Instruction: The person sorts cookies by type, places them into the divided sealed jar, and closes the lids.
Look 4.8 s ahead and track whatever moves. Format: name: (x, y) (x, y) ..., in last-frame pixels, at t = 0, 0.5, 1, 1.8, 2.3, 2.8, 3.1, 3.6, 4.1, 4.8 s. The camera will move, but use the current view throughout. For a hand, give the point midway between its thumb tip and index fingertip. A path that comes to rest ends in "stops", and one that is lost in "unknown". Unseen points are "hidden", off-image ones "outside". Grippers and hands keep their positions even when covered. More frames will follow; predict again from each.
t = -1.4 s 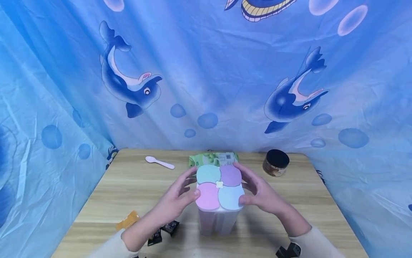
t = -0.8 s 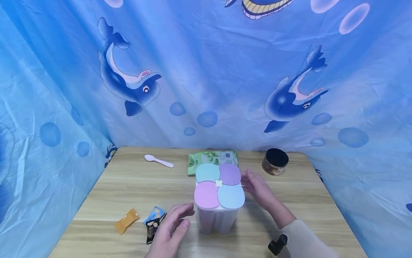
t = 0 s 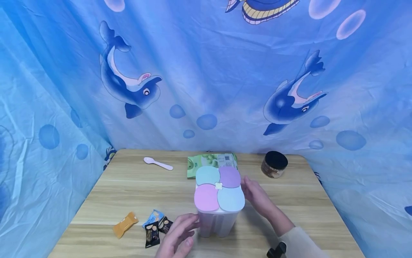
clear divided jar with pastel lids: (219, 201) (218, 198) (217, 195) (211, 193) stops
light blue flip lid: (231, 199) (227, 199) (214, 195) (199, 187) (199, 187) (199, 187) (199, 187) (200, 187) (200, 187) (203, 181)
left hand: (191, 228) (189, 219) (184, 199) (182, 181) (182, 184) (186, 187) (189, 190) (190, 191) (190, 193) (190, 177)
right hand: (234, 182) (242, 186) (244, 199) (236, 209) (235, 205) (233, 179) (229, 179) stops

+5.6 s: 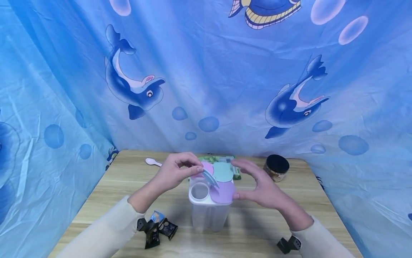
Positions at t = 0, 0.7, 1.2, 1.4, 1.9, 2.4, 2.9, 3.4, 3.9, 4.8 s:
orange cookie packet: (129, 223) (129, 223) (129, 223) (129, 223) (129, 223) (129, 223) (131, 223) (130, 223) (128, 222) (141, 191)
left hand: (198, 170) (197, 170) (187, 173) (173, 181) (141, 201) (130, 216) (130, 224) (131, 223) (128, 223) (132, 190)
right hand: (228, 181) (212, 189) stops

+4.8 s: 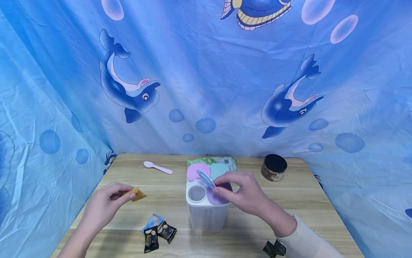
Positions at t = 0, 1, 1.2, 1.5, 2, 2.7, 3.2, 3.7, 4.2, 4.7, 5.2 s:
orange cookie packet: (135, 194) (191, 184) (194, 187) (196, 190) (197, 196) hidden hidden hidden hidden hidden hidden
left hand: (129, 194) (183, 182) (187, 186) (189, 189) (197, 199) (196, 194) (166, 192) (145, 216) (148, 230) stops

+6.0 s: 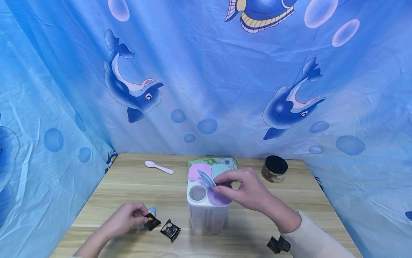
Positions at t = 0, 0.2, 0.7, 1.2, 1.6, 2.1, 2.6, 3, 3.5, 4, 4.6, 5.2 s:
black cookie packet: (151, 221) (150, 213) (168, 185) (186, 180) (196, 189) (199, 192) (202, 193) hidden hidden hidden hidden hidden
left hand: (143, 221) (145, 209) (156, 189) (173, 180) (187, 185) (193, 190) (198, 195) (195, 197) (181, 191) (155, 198) (144, 214) (142, 214)

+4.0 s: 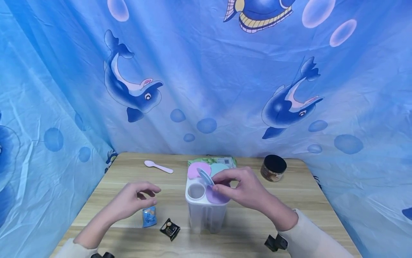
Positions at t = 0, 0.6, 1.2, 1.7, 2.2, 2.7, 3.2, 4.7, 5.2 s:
blue cookie packet: (149, 216) (147, 211) (150, 213) (149, 211) (148, 211) (147, 206) (155, 184) (197, 190) hidden
left hand: (154, 198) (144, 213) (142, 213) (141, 210) (141, 209) (140, 201) (147, 179) (195, 190) (193, 192)

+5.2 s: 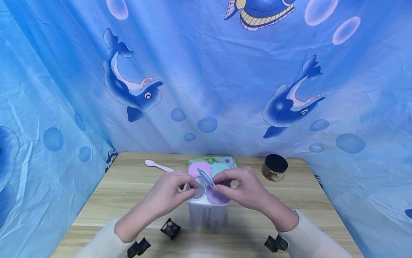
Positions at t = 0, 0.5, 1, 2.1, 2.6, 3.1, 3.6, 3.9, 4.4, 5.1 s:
black cookie packet: (171, 229) (171, 229) (171, 229) (171, 230) (171, 229) (169, 228) (165, 208) (168, 191) (189, 186) (197, 190)
left hand: (194, 192) (178, 188) (165, 207) (164, 225) (165, 227) (163, 226) (156, 204) (159, 187) (178, 183) (189, 186)

